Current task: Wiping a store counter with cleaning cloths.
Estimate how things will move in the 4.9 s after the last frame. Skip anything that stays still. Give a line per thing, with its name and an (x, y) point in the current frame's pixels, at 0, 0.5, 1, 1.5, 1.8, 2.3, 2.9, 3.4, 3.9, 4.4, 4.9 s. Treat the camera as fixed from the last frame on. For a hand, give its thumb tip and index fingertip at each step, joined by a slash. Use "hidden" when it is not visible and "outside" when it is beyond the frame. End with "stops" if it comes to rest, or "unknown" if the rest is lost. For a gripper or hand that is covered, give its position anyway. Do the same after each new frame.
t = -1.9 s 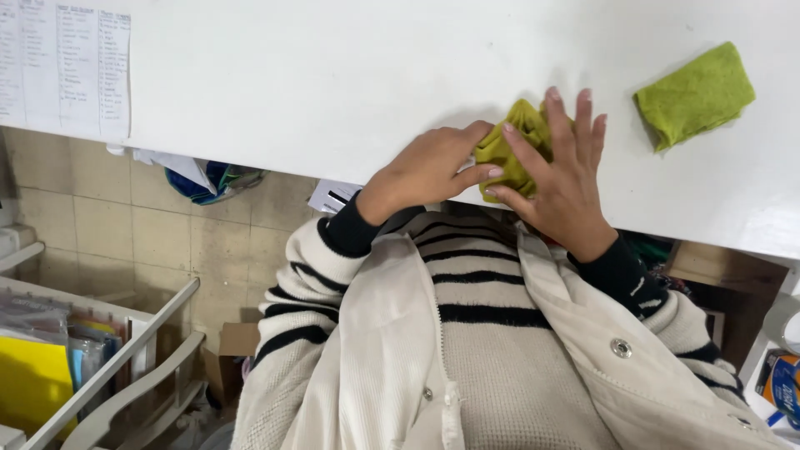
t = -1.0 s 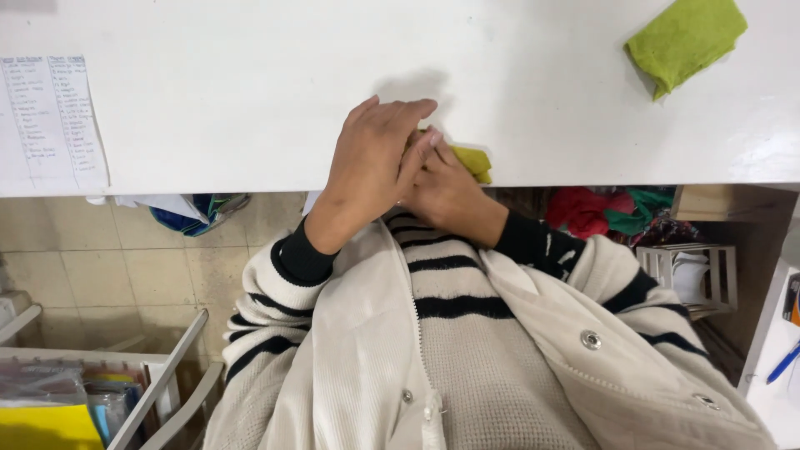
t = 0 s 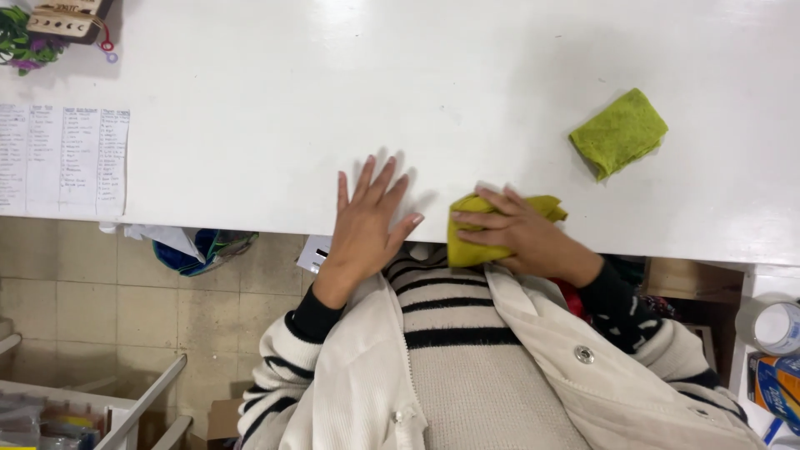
olive yellow-green cleaning cloth: (494, 225) (445, 178) (428, 188) (406, 178) (418, 180) (451, 140) (484, 137) (486, 152) outside (482, 189) (508, 14)
folded lime green cloth: (619, 132) (619, 132) (619, 132) (619, 132) (619, 132) (619, 132) (619, 132) (595, 117) (622, 129) (716, 97) (681, 76)
left hand: (416, 212)/(395, 177) (431, 204)/(425, 169) (404, 206)/(420, 141) (371, 182)/(385, 141) (371, 164)/(379, 139) (382, 114)/(376, 109) (427, 143)/(409, 147) (498, 186)/(512, 137) outside (488, 214)/(509, 173) (527, 39)/outside
right hand: (494, 266)/(453, 238) (479, 193)/(484, 150) (456, 198)/(466, 119) (416, 205)/(432, 131) (480, 179)/(468, 141) (548, 128)/(541, 124) (537, 136)/(545, 121) (553, 150)/(566, 111) (605, 161)/(599, 132) (657, 126)/(682, 97) (525, 190)/(529, 164)

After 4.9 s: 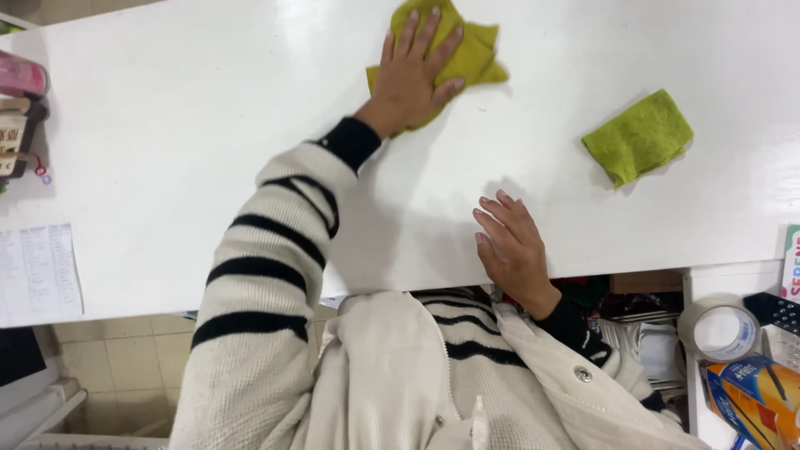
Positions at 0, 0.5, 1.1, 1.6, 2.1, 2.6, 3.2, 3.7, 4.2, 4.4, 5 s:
olive yellow-green cleaning cloth: (438, 60) (447, 71) (422, 227) (409, 198) (421, 81) (442, 99) (468, 120) (478, 25) (428, 120) (487, 145) (505, 199)
left hand: (461, 81)/(457, 30) (470, 96)/(472, 46) (430, 268)/(439, 228) (406, 214)/(400, 190) (415, 126)/(418, 80) (421, 19)/(418, 25) (454, 160)/(446, 108) (411, 183)/(414, 158) (400, 187)/(399, 163) (394, 191)/(397, 168) (410, 184)/(403, 152)
right hand: (480, 236)/(477, 213) (464, 111)/(469, 63) (444, 282)/(441, 231) (395, 244)/(406, 187) (421, 133)/(430, 68) (427, 47)/(434, 26) (434, 152)/(454, 91) (446, 23)/outside (408, 155)/(387, 138) (465, 167)/(446, 143) (481, 212)/(464, 180)

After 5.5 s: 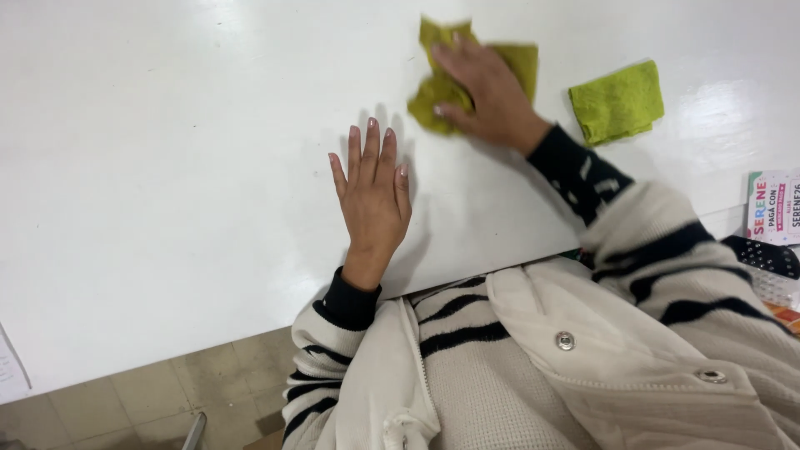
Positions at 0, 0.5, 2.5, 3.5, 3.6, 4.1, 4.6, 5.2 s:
olive yellow-green cleaning cloth: (472, 77) (509, 144) (436, 33) (437, 169) (437, 119) (323, 130) (233, 179) (290, 25)
left hand: (399, 167)/(389, 132) (392, 156)/(383, 130) (390, 154)/(393, 135) (331, 250)/(322, 226) (324, 247)/(316, 224) (244, 252)/(240, 227) (225, 257)/(219, 231) (242, 248)/(246, 228)
right hand: (438, 104)/(437, 51) (522, 139)/(503, 83) (421, 34)/(426, 22) (422, 191)/(402, 160) (416, 143)/(401, 102) (314, 149)/(291, 136) (223, 206)/(196, 195) (264, 33)/(261, 10)

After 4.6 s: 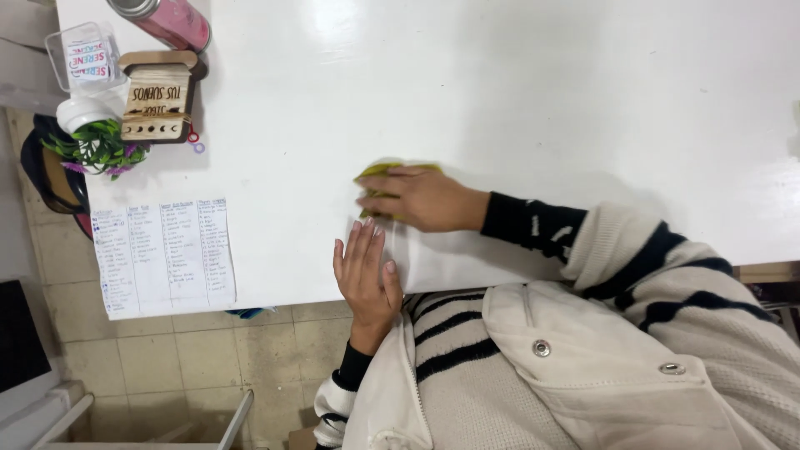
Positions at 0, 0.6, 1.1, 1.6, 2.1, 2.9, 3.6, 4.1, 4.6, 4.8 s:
olive yellow-green cleaning cloth: (398, 185) (480, 49) (542, 148) outside outside outside (675, 107) (633, 148) (669, 160) (665, 197)
left hand: (386, 258)/(380, 232) (400, 252)/(402, 233) (476, 222)/(480, 206) (555, 214)/(558, 200) (556, 206)/(560, 190) (587, 206)/(591, 194) (624, 210)/(633, 193) (619, 208)/(623, 193) (614, 213)/(615, 195) (612, 213)/(612, 192)
right hand: (383, 208)/(362, 195) (451, 53)/(457, 32) (511, 183)/(506, 151) outside outside outside (672, 114)/(646, 98) (613, 158)/(602, 138) (654, 155)/(642, 140) (649, 211)/(638, 188)

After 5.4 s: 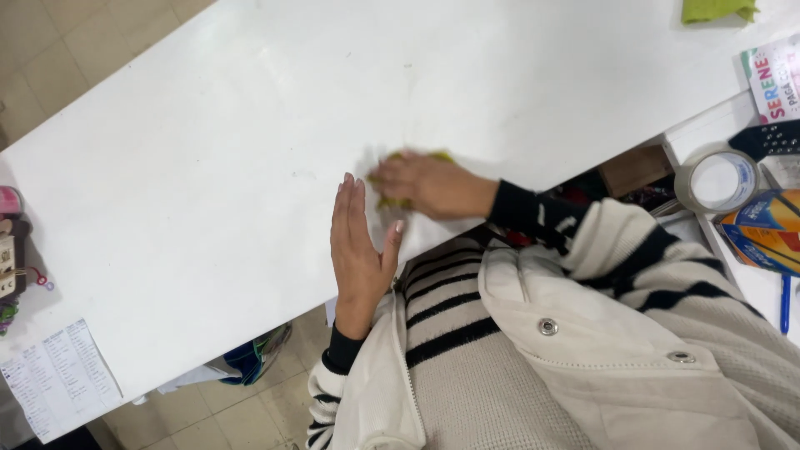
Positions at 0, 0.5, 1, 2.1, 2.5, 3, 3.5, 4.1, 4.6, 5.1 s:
olive yellow-green cleaning cloth: (410, 177) (460, 201) (440, 224) (445, 187) (446, 174) (444, 78) (451, 73) (467, 80) (434, 117) (419, 98)
left hand: (396, 219)/(358, 182) (407, 225)/(397, 200) (396, 229)/(390, 211) (367, 223)/(361, 207) (396, 213)/(372, 182) (396, 212)/(373, 183) (396, 209)/(375, 182) (388, 203)/(374, 181) (384, 197)/(378, 183) (385, 196)/(382, 184)
right hand: (396, 206)/(374, 191) (475, 155)/(437, 140) (457, 162)/(446, 143) unknown

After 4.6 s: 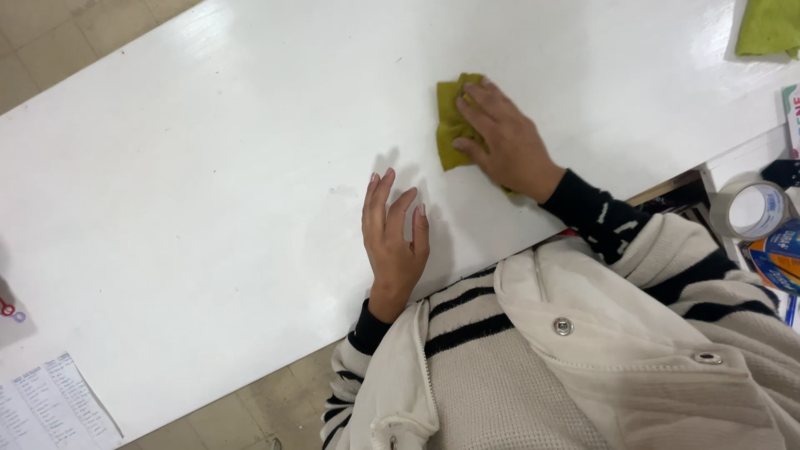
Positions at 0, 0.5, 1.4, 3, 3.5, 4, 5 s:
olive yellow-green cleaning cloth: (472, 125) (453, 101) (433, 36) (451, 53) (520, 88) outside (492, 213)
left hand: (418, 211)/(412, 196) (418, 210)/(415, 196) (415, 212)/(405, 189) (420, 210)/(412, 187) (417, 214)/(410, 193) (446, 206)/(436, 185) (441, 207)/(437, 188)
right hand: (457, 148)/(456, 107) (445, 120)/(441, 108) (427, 38)/(430, 28) (449, 56)/(440, 28) (514, 90)/(515, 57) outside (485, 185)/(455, 175)

